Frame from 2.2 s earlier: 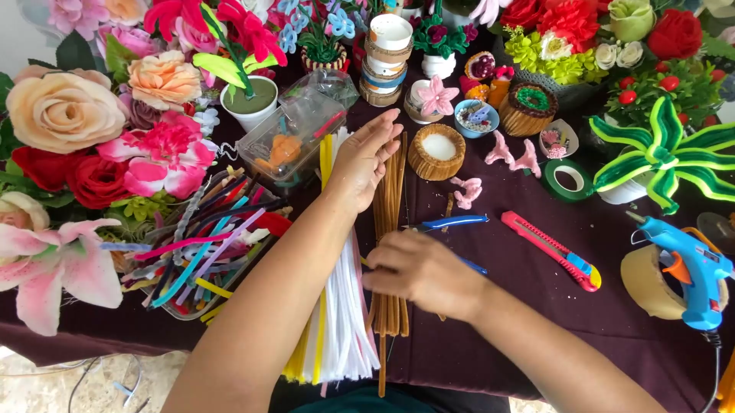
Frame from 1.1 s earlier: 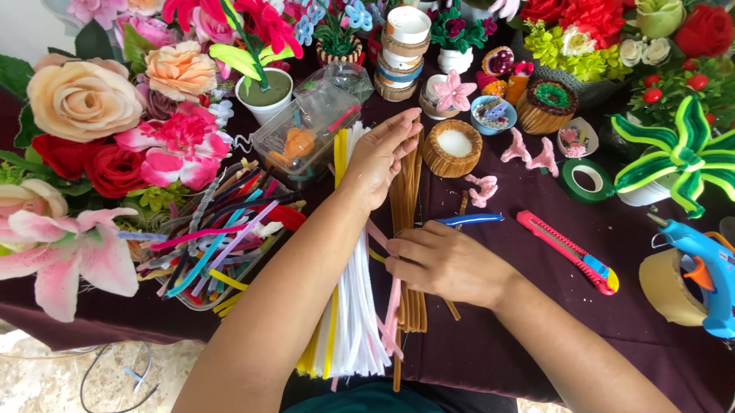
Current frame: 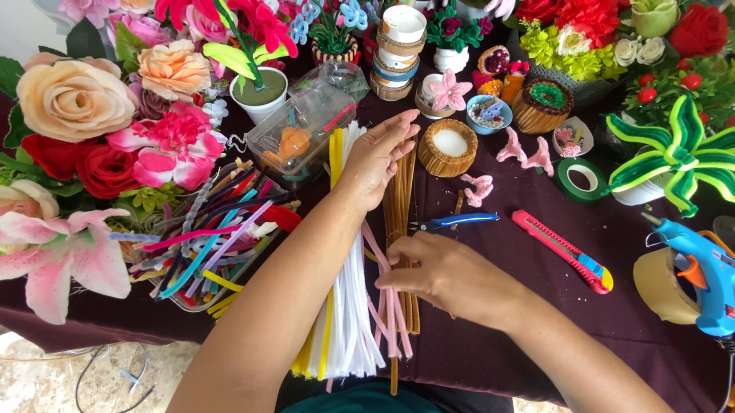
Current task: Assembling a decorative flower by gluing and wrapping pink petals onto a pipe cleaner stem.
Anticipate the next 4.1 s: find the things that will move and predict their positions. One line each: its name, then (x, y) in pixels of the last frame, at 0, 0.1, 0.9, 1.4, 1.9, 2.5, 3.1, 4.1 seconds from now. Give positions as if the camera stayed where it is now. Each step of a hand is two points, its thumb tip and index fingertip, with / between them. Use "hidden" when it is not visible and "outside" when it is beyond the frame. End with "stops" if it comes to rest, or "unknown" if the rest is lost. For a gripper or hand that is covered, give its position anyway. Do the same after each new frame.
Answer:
pink pipe cleaner bunch: (390, 301) (392, 300) (518, 186) (445, 93) (451, 103) (431, 110) (433, 104) (449, 96)
left hand: (408, 126)/(414, 115) (408, 127)/(414, 115) (446, 117)/(489, 138) (454, 138)/(465, 116) (458, 134)/(471, 120) (451, 133)/(456, 120) (455, 131)/(461, 118) (471, 125)/(479, 111)
right hand: (398, 286)/(382, 286) (404, 284)/(384, 290) (520, 225)/(501, 222) (451, 185)/(448, 184) (458, 180)/(454, 177) (458, 174)/(451, 174) (460, 184)/(454, 180) (475, 179)/(473, 173)

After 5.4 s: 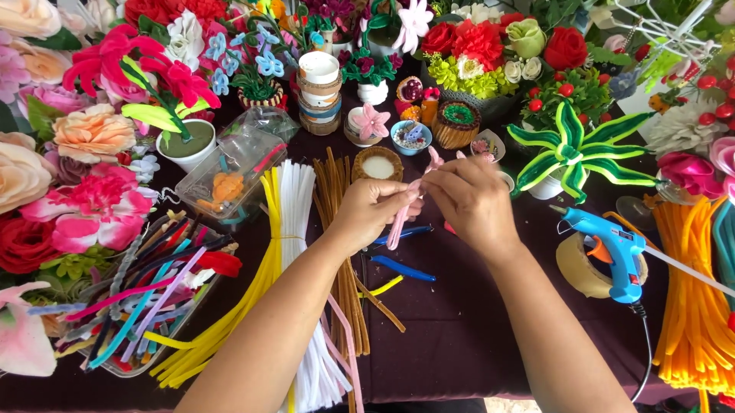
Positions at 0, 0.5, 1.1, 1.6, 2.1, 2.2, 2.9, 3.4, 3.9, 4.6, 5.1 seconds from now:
pink pipe cleaner bunch: (407, 204) (405, 206) (403, 212) (403, 229) (399, 237) (399, 237) (385, 181) (384, 179) (381, 174) (368, 170) (361, 166)
blue-handled wire cutters: (393, 252) (393, 252) (393, 252) (393, 252) (393, 252) (393, 252) (393, 252) (393, 252) (393, 252) (380, 253) (418, 204)
left hand: (418, 194)/(423, 187) (412, 183)/(416, 174) (421, 191)/(426, 179) (420, 212)/(431, 211) (422, 222)/(430, 226) (423, 222)/(429, 229) (382, 154)/(388, 143) (380, 151)/(386, 139) (376, 151)/(380, 135) (363, 149)/(368, 133) (365, 152)/(371, 129)
right hand: (425, 180)/(427, 181) (410, 187)/(409, 177) (417, 188)/(420, 177) (420, 207)/(412, 188) (425, 213)/(413, 200) (426, 214)/(413, 202) (398, 195)/(394, 205) (398, 201)/(398, 206) (399, 200)/(398, 200) (402, 281)/(402, 230) (429, 203)/(403, 201)

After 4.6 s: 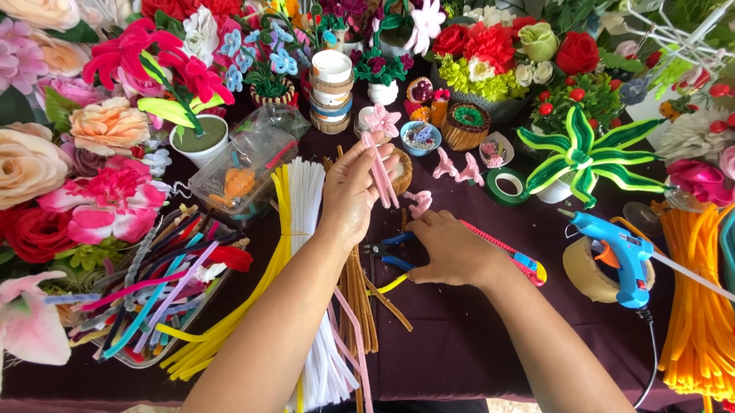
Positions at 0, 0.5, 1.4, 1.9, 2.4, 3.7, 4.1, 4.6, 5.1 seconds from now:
pink pipe cleaner bunch: (379, 170) (373, 165) (404, 162) (404, 162) (402, 163) (354, 153) (360, 156) (360, 157) (372, 163)
blue-handled wire cutters: (390, 251) (434, 203) (432, 202) (429, 204) (425, 205) (418, 206) (411, 206) (413, 203) (409, 209)
left hand: (375, 149)/(380, 132) (377, 151)/(384, 129) (404, 165)/(413, 161) (403, 164)/(415, 159) (400, 163)/(411, 163) (344, 139)/(347, 127) (349, 140)/(353, 128) (351, 141)/(353, 128) (363, 149)/(367, 137)
right hand: (410, 280)/(409, 230) (441, 203)/(413, 201) (436, 199)/(404, 202) (437, 198)/(394, 200) (432, 202)/(392, 204) (419, 226)/(419, 188) (412, 228)/(413, 188) stops

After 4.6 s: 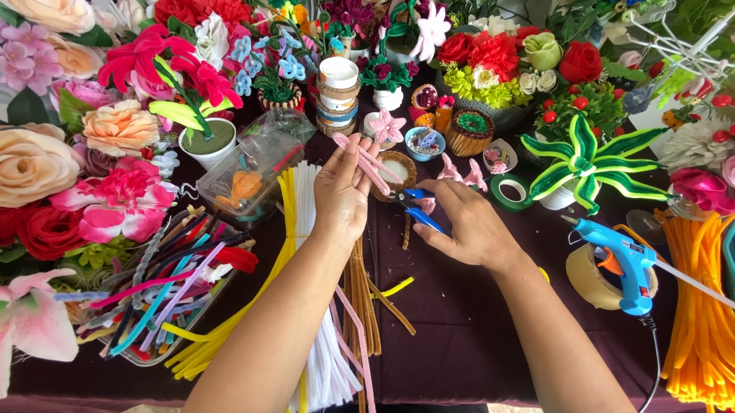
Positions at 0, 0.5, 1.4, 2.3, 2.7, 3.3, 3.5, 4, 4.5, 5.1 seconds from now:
pink pipe cleaner bunch: (364, 161) (376, 167) (375, 168) (409, 187) (445, 177) (418, 199) (419, 198) (421, 185) stops
blue-handled wire cutters: (416, 206) (412, 212) (407, 216) (395, 273) stops
short pink pipe cleaner piece: hidden hidden hidden hidden (409, 230) (420, 241) stops
left hand: (355, 145)/(357, 133) (367, 153)/(371, 141) (368, 150)/(370, 140) (412, 168)/(412, 156) (430, 193)/(423, 178) (419, 181)/(419, 170) (426, 186)/(422, 167) (423, 183)/(422, 166) (422, 177)/(419, 164) (419, 174)/(421, 168)
right hand: (416, 228)/(419, 191) (411, 230)/(416, 194) (409, 230)/(412, 201) (418, 201)/(418, 189) (439, 190)/(436, 187) (420, 208)/(415, 204) (418, 208)/(412, 207) (419, 197)/(420, 201) (418, 201)/(420, 201) (416, 198)/(413, 204)

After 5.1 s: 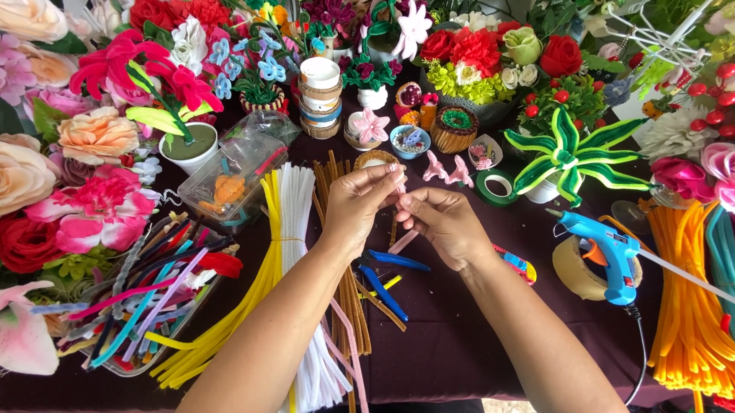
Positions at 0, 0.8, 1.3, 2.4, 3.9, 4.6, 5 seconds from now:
pink pipe cleaner bunch: (400, 184) (350, 169) (401, 187) (401, 184) (396, 187) (415, 197) (417, 201)
short pink pipe cleaner piece: (403, 241) (401, 238) (415, 253) stops
left hand: (401, 173)/(403, 166) (341, 158)/(344, 141) (412, 185)/(411, 176) (405, 183)/(405, 169) (398, 171)/(397, 163) (417, 197)/(422, 192) (414, 202)/(420, 200)
right hand: (399, 197)/(397, 203) (416, 245)/(420, 245) (406, 209)/(405, 200) (402, 194)/(403, 199) (398, 196)/(397, 201) (414, 184)/(420, 189) (422, 193)/(426, 200)

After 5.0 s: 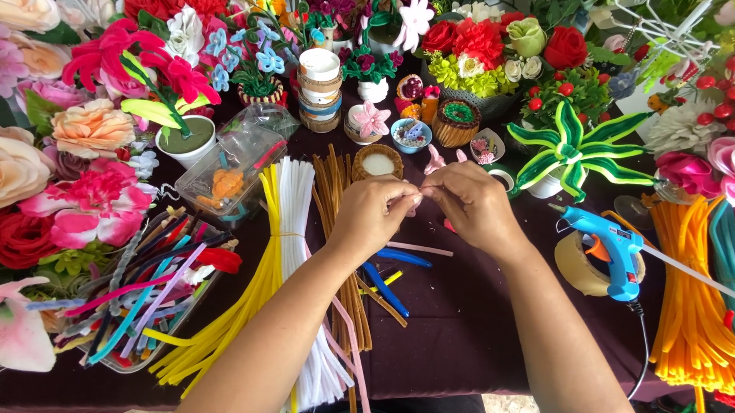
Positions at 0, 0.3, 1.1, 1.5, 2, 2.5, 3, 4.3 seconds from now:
pink pipe cleaner bunch: (419, 195) (419, 196) (394, 196) (398, 192) (417, 189) (389, 192) (401, 191) (388, 186)
short pink pipe cleaner piece: (419, 248) (419, 248) (425, 182) (396, 194) (419, 193) (392, 189) (403, 194) (389, 186)
left hand: (416, 196)/(422, 195) (418, 201)/(424, 205) (390, 181)/(402, 167) (402, 180)/(407, 172) (415, 194)/(420, 186) (398, 168)/(396, 162) (406, 183)/(403, 167) (404, 170)/(404, 160)
right hand: (424, 187)/(428, 194) (426, 191)/(423, 193) (428, 201)/(421, 197) (417, 186)/(416, 174) (421, 178)/(425, 184) (410, 198)/(401, 197) (405, 205)/(393, 201) (394, 201)/(395, 197)

